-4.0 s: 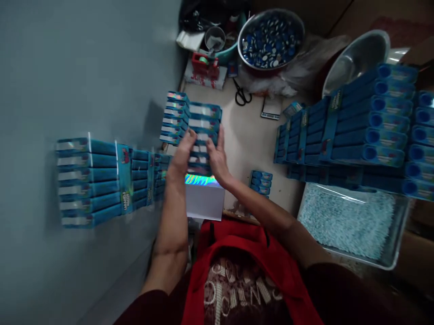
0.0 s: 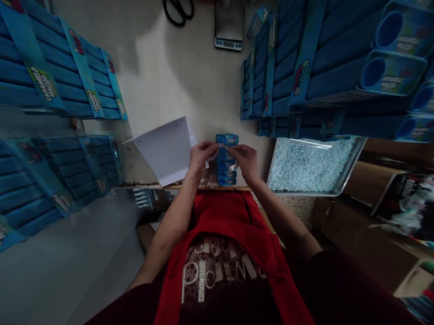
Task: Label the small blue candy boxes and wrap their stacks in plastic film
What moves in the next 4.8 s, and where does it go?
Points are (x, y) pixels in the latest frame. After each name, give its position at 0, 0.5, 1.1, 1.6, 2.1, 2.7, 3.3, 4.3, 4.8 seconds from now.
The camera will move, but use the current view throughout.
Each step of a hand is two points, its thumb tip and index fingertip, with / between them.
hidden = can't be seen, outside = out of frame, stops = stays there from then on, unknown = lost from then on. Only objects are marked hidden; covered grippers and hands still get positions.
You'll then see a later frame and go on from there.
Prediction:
holographic label sheet with white backing: (165, 151) (165, 151) (165, 151) (165, 151) (165, 151) (165, 151) (169, 154) (179, 158) (181, 158)
small silver label: (233, 167) (228, 157) (232, 154) (226, 160) (222, 153) (224, 148) hidden (225, 148) (225, 148)
left hand: (219, 143)/(214, 144) (216, 136)/(211, 139) (213, 138)/(207, 139) (228, 157)/(220, 160) (214, 152)/(211, 155) (220, 146)/(216, 149) (157, 149)/(161, 156) (148, 142)/(156, 147) (143, 142)/(153, 151)
right hand: (228, 146)/(229, 150) (230, 137)/(230, 140) (235, 134)/(242, 139) (232, 136)/(239, 144) (229, 148)/(240, 147) (230, 144)/(242, 142) (173, 133)/(175, 119) (156, 146)/(150, 139) (161, 155)/(153, 148)

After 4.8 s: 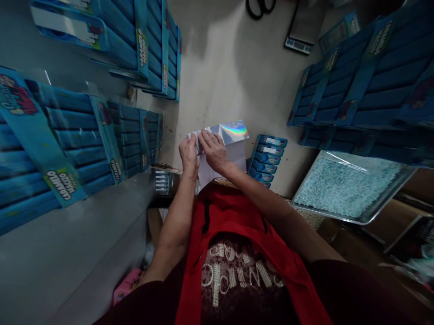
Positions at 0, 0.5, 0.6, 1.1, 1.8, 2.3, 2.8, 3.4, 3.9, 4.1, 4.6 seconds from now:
holographic label sheet with white backing: (222, 152) (212, 136) (209, 132) (210, 122) (210, 122) (210, 122) (210, 122) (210, 122) (210, 122) (210, 122) (218, 145)
small silver label: hidden hidden hidden (258, 167) (261, 157) (264, 158) stops
small silver label: hidden hidden hidden (268, 181) (266, 167) (273, 171) (267, 176) (262, 169) stops
right hand: (204, 144)/(196, 136) (225, 156)/(225, 158) (237, 158)/(236, 160) (268, 168)/(265, 170) (270, 156)/(272, 160) (278, 159)/(286, 163) (268, 172)/(275, 166) (269, 168)/(278, 161) (270, 165)/(281, 161) (271, 168)/(278, 160) (222, 124)/(223, 108)

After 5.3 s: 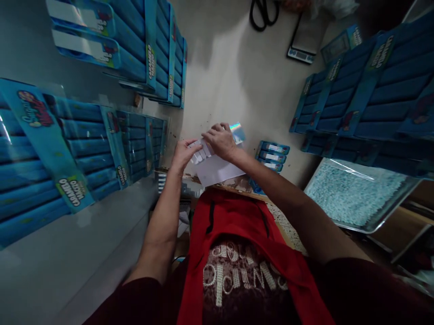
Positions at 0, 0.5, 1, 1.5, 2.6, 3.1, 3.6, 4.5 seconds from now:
holographic label sheet with white backing: (217, 158) (217, 160) (218, 165) (217, 163) (221, 149) stops
left hand: (204, 146)/(202, 143) (198, 147)/(198, 142) (202, 147)/(202, 147) (197, 144)/(197, 143) (259, 184)/(254, 184) (257, 180)/(252, 180) (254, 175)/(246, 177) (254, 192)/(248, 193)
right hand: (205, 139)/(202, 136) (209, 152)/(206, 146) (212, 150)/(204, 140) (212, 153)/(209, 150) (270, 183)/(265, 186) (264, 180)/(265, 184) (269, 180)/(278, 185) (265, 191)/(270, 190)

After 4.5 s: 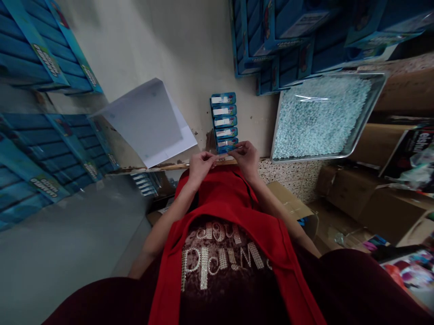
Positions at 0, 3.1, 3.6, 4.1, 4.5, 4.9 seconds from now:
holographic label sheet with white backing: (149, 122) (149, 122) (149, 122) (147, 122) (161, 149) (158, 153)
stack of blue candy box packs: (312, 14) outside (222, 103) stops
right hand: (229, 151)/(236, 148) (313, 44)/(310, 44) unknown

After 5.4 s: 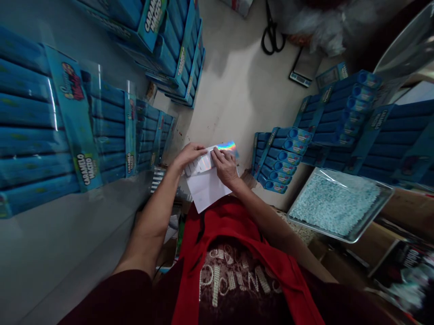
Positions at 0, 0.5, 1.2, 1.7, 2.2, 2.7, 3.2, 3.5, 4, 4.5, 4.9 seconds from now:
holographic label sheet with white backing: (210, 176) (213, 162) (216, 154) (216, 154) (216, 154) (216, 154) (216, 154) (216, 154) (214, 161) (211, 171) (207, 175)
small silver label: hidden (224, 160) (290, 148) (289, 134) (292, 134) (296, 133) stops
small silver label: hidden hidden (311, 177) (300, 155) (307, 154) (316, 152) (297, 145) (292, 144) stops
left hand: (208, 153)/(206, 157) (211, 139)/(206, 137) (288, 140)/(277, 135) (284, 128)/(283, 124) (278, 130)/(263, 127) (302, 148)/(286, 151) (281, 137)/(273, 140) (282, 139)/(272, 144) (206, 136)/(198, 126) (210, 146)/(210, 147) (208, 148)/(206, 152)
right hand: (215, 162)/(207, 155) (231, 169)/(231, 170) (305, 148)/(301, 155) (302, 133)/(300, 138) unknown

